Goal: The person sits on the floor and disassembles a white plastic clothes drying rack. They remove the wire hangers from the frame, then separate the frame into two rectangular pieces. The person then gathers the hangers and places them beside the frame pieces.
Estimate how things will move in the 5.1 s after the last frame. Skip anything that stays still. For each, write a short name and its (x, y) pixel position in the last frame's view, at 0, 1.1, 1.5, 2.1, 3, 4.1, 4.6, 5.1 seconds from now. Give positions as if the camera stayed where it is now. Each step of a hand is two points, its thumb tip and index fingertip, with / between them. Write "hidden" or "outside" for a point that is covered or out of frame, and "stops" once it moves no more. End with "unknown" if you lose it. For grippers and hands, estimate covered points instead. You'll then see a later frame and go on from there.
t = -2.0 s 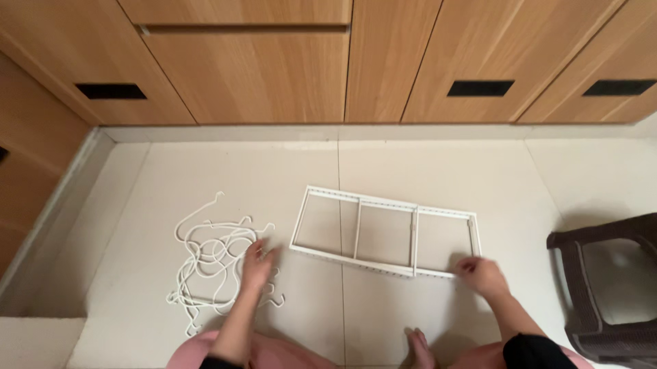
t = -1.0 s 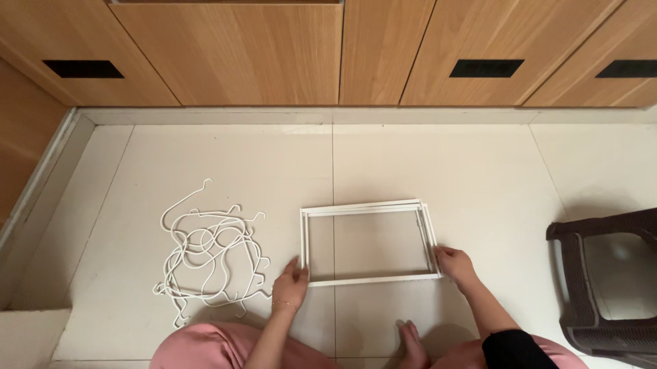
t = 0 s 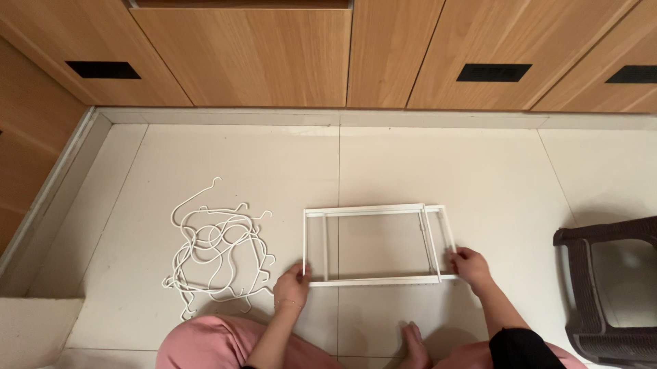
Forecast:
white rectangular rack frame: (370, 245) (338, 245) (344, 244) (339, 244) (337, 242) (323, 231) (321, 226) (354, 235)
white rectangular rack frame: (388, 244) (400, 245) (404, 244) (402, 245) (414, 243) (437, 233) (476, 207) (384, 210)
left hand: (308, 272)/(306, 268) (273, 264)/(271, 263) (278, 265)/(275, 264) (276, 266)/(277, 267) (367, 295)/(367, 267) (334, 272)/(329, 270) (332, 266)/(331, 265) (357, 286)/(365, 277)
right hand: (451, 253)/(446, 253) (467, 256)/(463, 261) (468, 257)/(464, 262) (461, 271)/(467, 277) (487, 267)/(482, 259) (438, 273)/(424, 258) (474, 248)/(471, 241) (387, 257)/(383, 251)

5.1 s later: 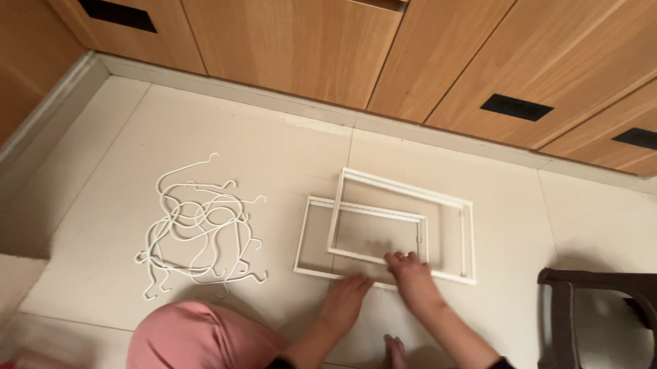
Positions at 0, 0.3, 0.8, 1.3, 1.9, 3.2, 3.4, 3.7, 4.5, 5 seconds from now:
white rectangular rack frame: (361, 244) (367, 246) (372, 247) (370, 245) (375, 203) (363, 195) (363, 195) (363, 195) (373, 183) (388, 173)
white rectangular rack frame: (403, 225) (382, 242) (378, 244) (377, 244) (382, 196) (369, 187) (369, 187) (369, 187) (381, 175) (401, 167)
bunch of white wire hangers: (200, 234) (200, 234) (200, 234) (200, 234) (200, 234) (239, 253) (267, 271) (270, 278) (281, 269) (300, 264)
left hand: (358, 297)/(367, 290) (307, 295)/(312, 283) (311, 254)/(296, 234) (314, 244)/(308, 238) (325, 200)/(320, 194) (290, 298)/(283, 275) (308, 318)/(310, 290) (298, 301)/(291, 275) (277, 278)/(260, 243) (300, 275)/(298, 241)
right hand: (394, 273)/(391, 266) (378, 284)/(369, 277) (375, 289)/(365, 275) (436, 253)/(443, 252) (432, 219)/(429, 228) (364, 306)/(369, 299) (354, 321)/(360, 310) (327, 335)/(335, 305) (373, 199)/(363, 210) (353, 200)/(358, 195)

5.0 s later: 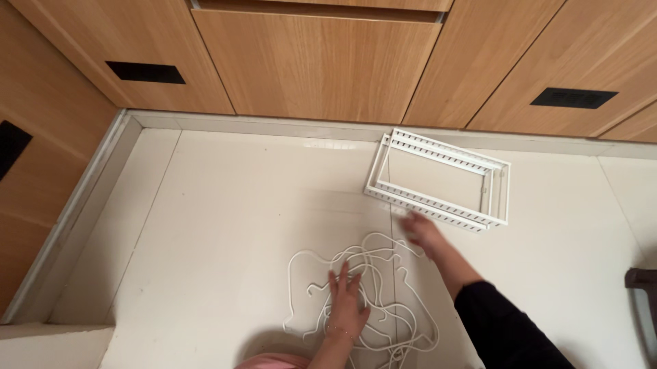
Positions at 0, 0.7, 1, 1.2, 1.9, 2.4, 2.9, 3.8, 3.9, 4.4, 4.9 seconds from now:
bunch of white wire hangers: (364, 297) (376, 309) (384, 302) (380, 305) (392, 322) (450, 309) (466, 303) (474, 327) (480, 341) (549, 343) (613, 354)
white wire hanger: hidden hidden hidden hidden outside outside outside outside outside outside (449, 345)
left hand: (368, 311)/(359, 274) (360, 314)/(352, 298) (407, 335)/(395, 321) (430, 340)/(410, 325) (391, 307)/(397, 308) (392, 339)/(398, 330) (434, 353)/(452, 365) outside outside (448, 341)/(449, 326) (438, 353)/(435, 349)
right hand: (406, 220)/(408, 213) (487, 288)/(482, 289) (524, 335)/(516, 330) (563, 347)/(553, 340) (648, 357)/(631, 347) (606, 360)/(583, 354) (569, 325)/(550, 325) (530, 355)/(522, 365) outside (586, 340)/(589, 366) outside/(645, 366)

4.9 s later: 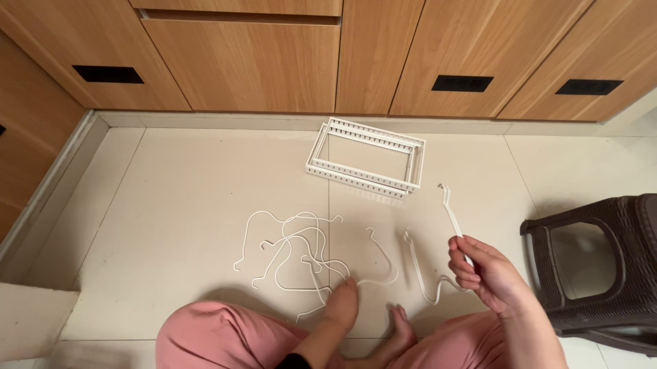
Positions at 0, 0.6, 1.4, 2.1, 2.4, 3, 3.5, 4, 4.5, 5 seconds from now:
bunch of white wire hangers: (450, 254) (419, 265) (409, 275) (376, 293) (367, 275) (386, 264) (393, 257) (395, 260) (394, 268) (393, 272)
white wire hanger: (359, 280) (335, 260) (341, 251) (324, 250) (343, 284) hidden hidden hidden hidden hidden
white wire hanger: hidden hidden hidden hidden (279, 269) (279, 269) (281, 270) (274, 236) (292, 227) (352, 303)
left hand: (353, 290)/(352, 288) (335, 283)/(341, 295) (337, 260)/(341, 268) (314, 270)/(317, 282) (330, 294)/(333, 296) (350, 296)/(351, 288) (309, 305)/(309, 299) (279, 238)/(286, 243) (276, 248)/(271, 269) (312, 341)/(276, 337)
right hand: (462, 239)/(453, 250) (425, 243)/(416, 248) (413, 253)/(405, 260) (361, 272)/(350, 273) (377, 247)/(360, 253) (395, 233)/(370, 235) (404, 229)/(379, 229) (405, 234)/(382, 235) (405, 239)/(382, 242) (397, 242)/(377, 246)

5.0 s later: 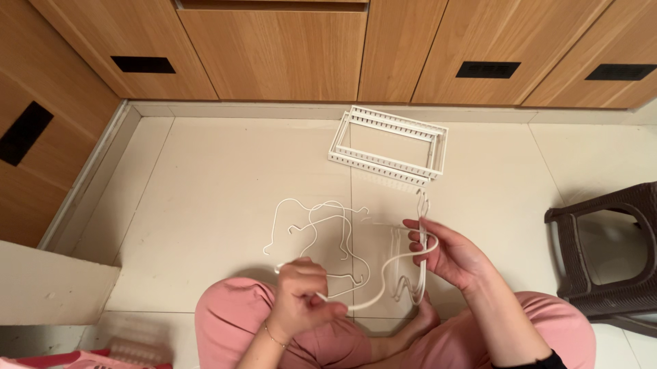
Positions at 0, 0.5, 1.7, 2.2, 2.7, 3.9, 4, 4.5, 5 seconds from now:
bunch of white wire hangers: (418, 251) (417, 240) (416, 257) (425, 260) (423, 261) (376, 250) (382, 249) (408, 245) (371, 252)
white wire hanger: (384, 272) (400, 230) hidden hidden hidden hidden hidden hidden hidden
white wire hanger: (318, 244) (318, 244) (318, 244) (313, 245) (331, 228) (312, 221) (309, 227) (294, 263) (312, 256)
white wire hanger: (349, 244) (349, 244) (349, 244) (349, 244) (340, 256) (342, 239) (344, 234) (373, 221) (349, 255)
left hand: (346, 305)/(312, 300) (365, 252)/(372, 256) (345, 269)/(331, 245) (351, 280)/(336, 282) (330, 228)/(326, 243) (308, 213)/(313, 229) (305, 223)/(310, 239) (285, 240)/(290, 250) (333, 237)/(334, 246)
right hand: (425, 220)/(405, 224) (409, 237)/(401, 230) (423, 233)/(407, 235) (434, 237)/(417, 237) (432, 236)/(415, 237) (362, 243)/(371, 238) (370, 237)/(377, 233) (397, 233)/(404, 234) (351, 265)/(361, 265)

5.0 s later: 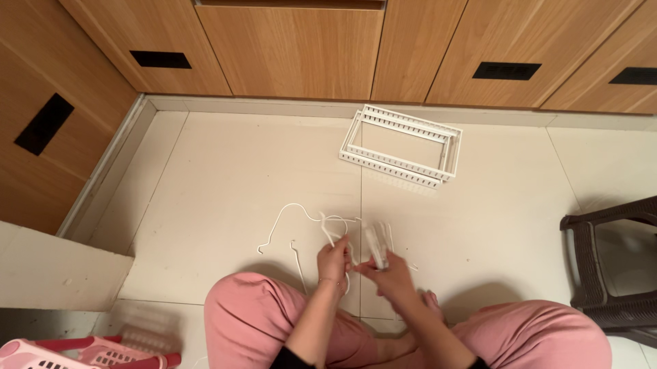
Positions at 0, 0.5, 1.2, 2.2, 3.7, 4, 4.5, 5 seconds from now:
bunch of white wire hangers: (382, 254) (407, 255) (387, 263) (316, 218) (353, 240) (348, 244) (373, 261) (378, 256)
white wire hanger: (323, 256) (310, 271) (292, 266) hidden hidden hidden hidden hidden
white wire hanger: (359, 256) (377, 242) (345, 230) (368, 237) stops
left hand: (343, 238)/(344, 246) (342, 243)/(344, 250) (314, 245)/(320, 246) (313, 200)/(329, 201) (365, 221)/(367, 216) (359, 229)/(366, 219) (366, 237)/(401, 248) (382, 244)/(407, 254)
right hand: (361, 266)/(371, 267) (383, 258)/(392, 262) (353, 274)/(356, 271) (446, 214)/(435, 214) (415, 319)/(405, 320) (472, 306)/(441, 288) (416, 248)/(403, 234) (432, 247)/(417, 234)

